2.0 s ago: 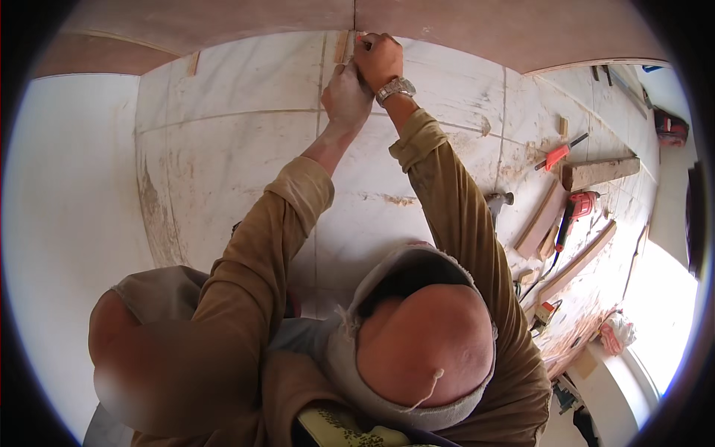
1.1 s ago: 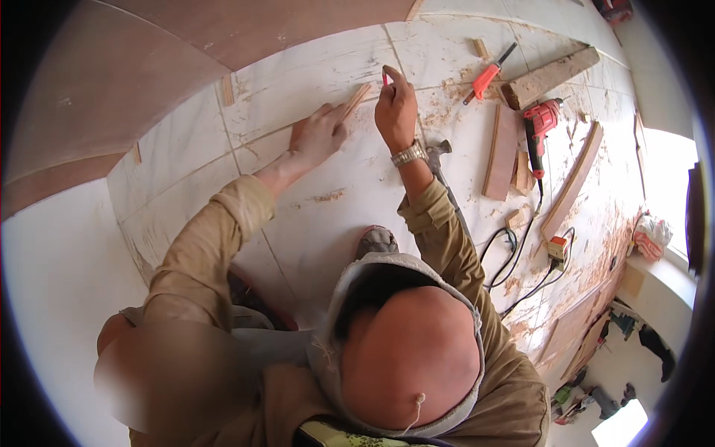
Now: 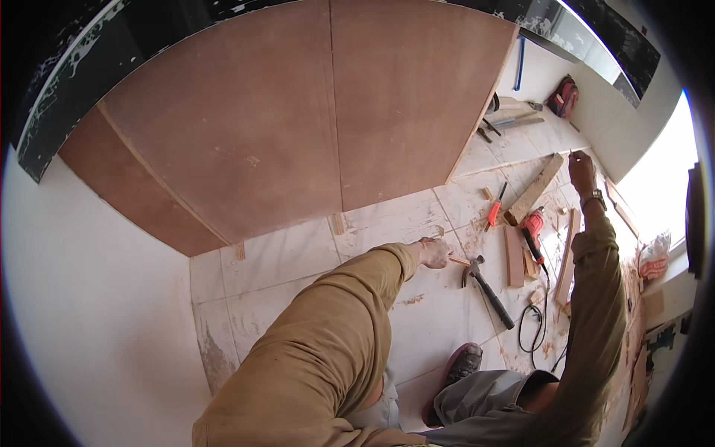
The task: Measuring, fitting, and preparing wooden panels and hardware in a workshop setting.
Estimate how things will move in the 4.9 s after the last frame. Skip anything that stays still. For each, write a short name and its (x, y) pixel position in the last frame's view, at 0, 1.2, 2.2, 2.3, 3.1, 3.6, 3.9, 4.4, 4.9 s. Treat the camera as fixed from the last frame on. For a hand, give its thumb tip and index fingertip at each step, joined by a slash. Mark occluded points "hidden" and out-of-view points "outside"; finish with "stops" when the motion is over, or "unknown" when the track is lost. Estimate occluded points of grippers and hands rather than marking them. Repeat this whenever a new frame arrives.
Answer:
red pencil: (565, 153) (555, 210) (511, 184) (506, 181) (426, 3) outside outside outside outside
thin wooden strip: (452, 258) (357, 265) (367, 258) stops
left hand: (441, 261)/(445, 257) (352, 269)/(362, 261) (352, 221)/(348, 216) (449, 179)/(440, 181) (418, 2)/outside outside outside outside outside
right hand: (573, 157)/(570, 156) (539, 216)/(538, 221) (445, 195)/(445, 195) (509, 179)/(505, 181) (542, 148)/(541, 139) (532, 221)/(533, 225) stops

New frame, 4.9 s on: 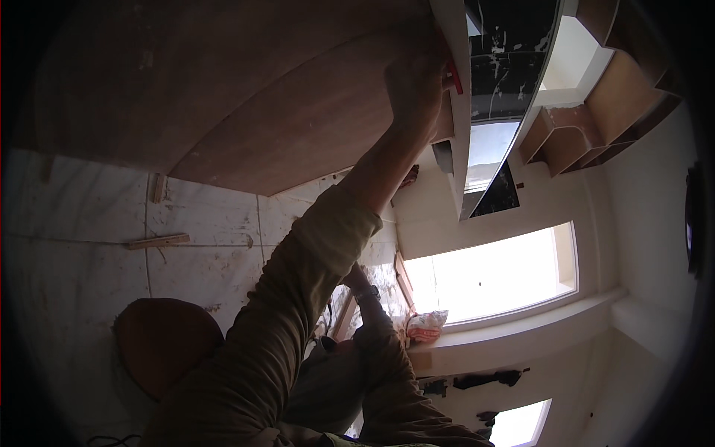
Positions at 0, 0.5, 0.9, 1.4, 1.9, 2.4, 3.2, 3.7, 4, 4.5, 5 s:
red pencil: (452, 70) (462, 105) (460, 105) (454, 72) (458, 86) (461, 125) (464, 152) (464, 152) (463, 150) (463, 139) (463, 126)
left hand: (443, 52)/(449, 55) (457, 86)/(458, 84) (455, 93)/(456, 88) (446, 56)/(445, 49) (452, 63)/(460, 60) (455, 110)/(457, 107) (460, 141)/(459, 143) (459, 144)/(459, 143) (460, 143)/(459, 140) (457, 131)/(458, 129) (456, 115)/(459, 112)

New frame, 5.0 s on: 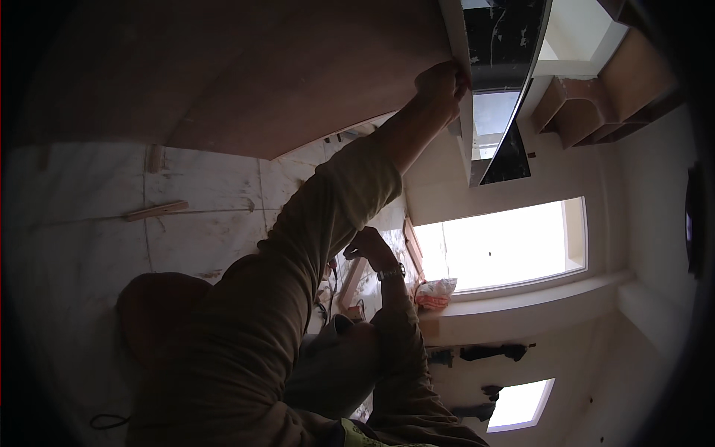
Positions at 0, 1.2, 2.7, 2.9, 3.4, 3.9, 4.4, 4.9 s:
red pencil: (466, 80) (471, 112) (466, 60) (464, 46) (462, 20) outside (407, 128) (354, 138)
left hand: (459, 69)/(461, 66) (470, 107)/(467, 105) (462, 48)/(458, 45) (457, 32)/(456, 28) (450, 5)/outside outside (410, 115)/(410, 110) (360, 105)/(354, 100)
right hand: (347, 235)/(345, 241) (345, 250)/(343, 239) (331, 225)/(326, 226) (329, 221)/(325, 222) (329, 212)/(324, 215) (327, 206)/(321, 210) (408, 153)/(384, 156) (358, 148)/(353, 139)

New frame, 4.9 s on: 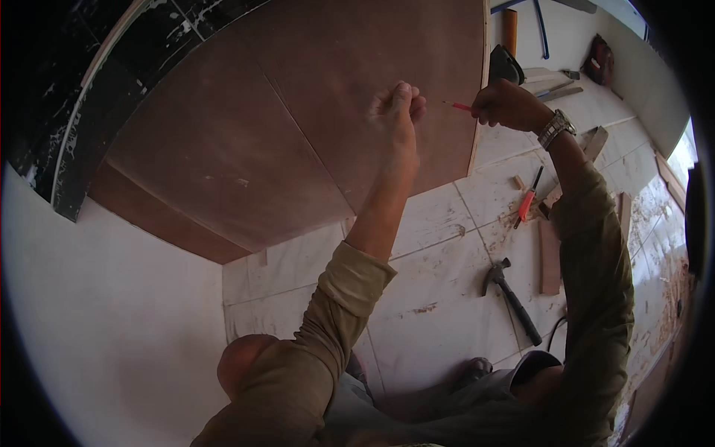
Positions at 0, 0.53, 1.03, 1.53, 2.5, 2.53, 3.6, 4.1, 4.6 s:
red pencil: (466, 108) (357, 173) (363, 175) (433, 131) hidden hidden hidden hidden hidden
left hand: (405, 85)/(404, 85) outside outside (420, 62)/(422, 59) (303, 218)/(304, 220) (298, 222)/(298, 224) (273, 215)/(275, 214) (274, 216)/(275, 216) (282, 223)/(284, 222)
right hand: (477, 114)/(468, 109) (365, 175)/(364, 172) (383, 179)/(375, 179) (432, 137)/(422, 139) unknown

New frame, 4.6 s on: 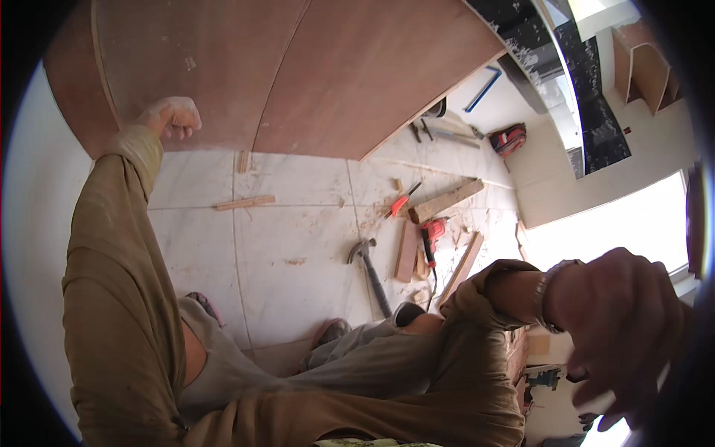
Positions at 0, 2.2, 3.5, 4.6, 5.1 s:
reddish-brown plywood panel: (363, 76) (363, 76) (368, 41) (357, 96) (386, 58)
left hand: (199, 123)/(198, 124) outside outside (269, 90)/(252, 88) (279, 90)/(263, 92)

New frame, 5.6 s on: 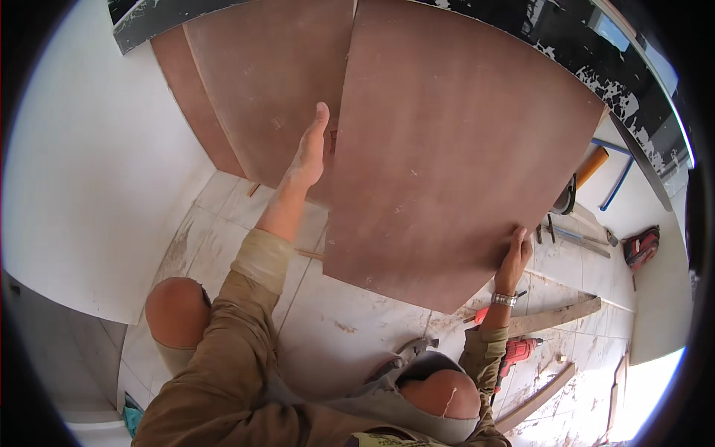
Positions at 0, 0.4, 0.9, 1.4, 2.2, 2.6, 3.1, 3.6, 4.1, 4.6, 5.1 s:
thin wooden strip: (307, 254) (307, 254) (307, 254) (307, 254) (421, 261) (442, 266) (458, 271) (453, 250) stops
reddish-brown plywood panel: (447, 156) (440, 166) (469, 196) (495, 248) (533, 318) (531, 325) (541, 322) (545, 302) (527, 291) (504, 302) (503, 318)
left hand: (315, 105)/(328, 115) (334, 83)/(352, 95) (341, 73)/(354, 102) (328, 185)/(330, 177) (411, 265)/(421, 266) (430, 290)/(444, 279) (444, 292)/(447, 287) (378, 225)/(371, 224) (351, 188)/(351, 186) (335, 226)/(341, 220) (329, 219)/(340, 218)
right hand: (525, 227)/(510, 237) (523, 226)/(510, 241) (533, 283)/(515, 288) (573, 308)/(566, 305) (573, 391)/(569, 379) (572, 394)/(570, 384) (573, 401)/(568, 389) (565, 370)/(556, 364) (572, 373)/(554, 373) (573, 380)/(565, 376) (572, 388)/(567, 382)

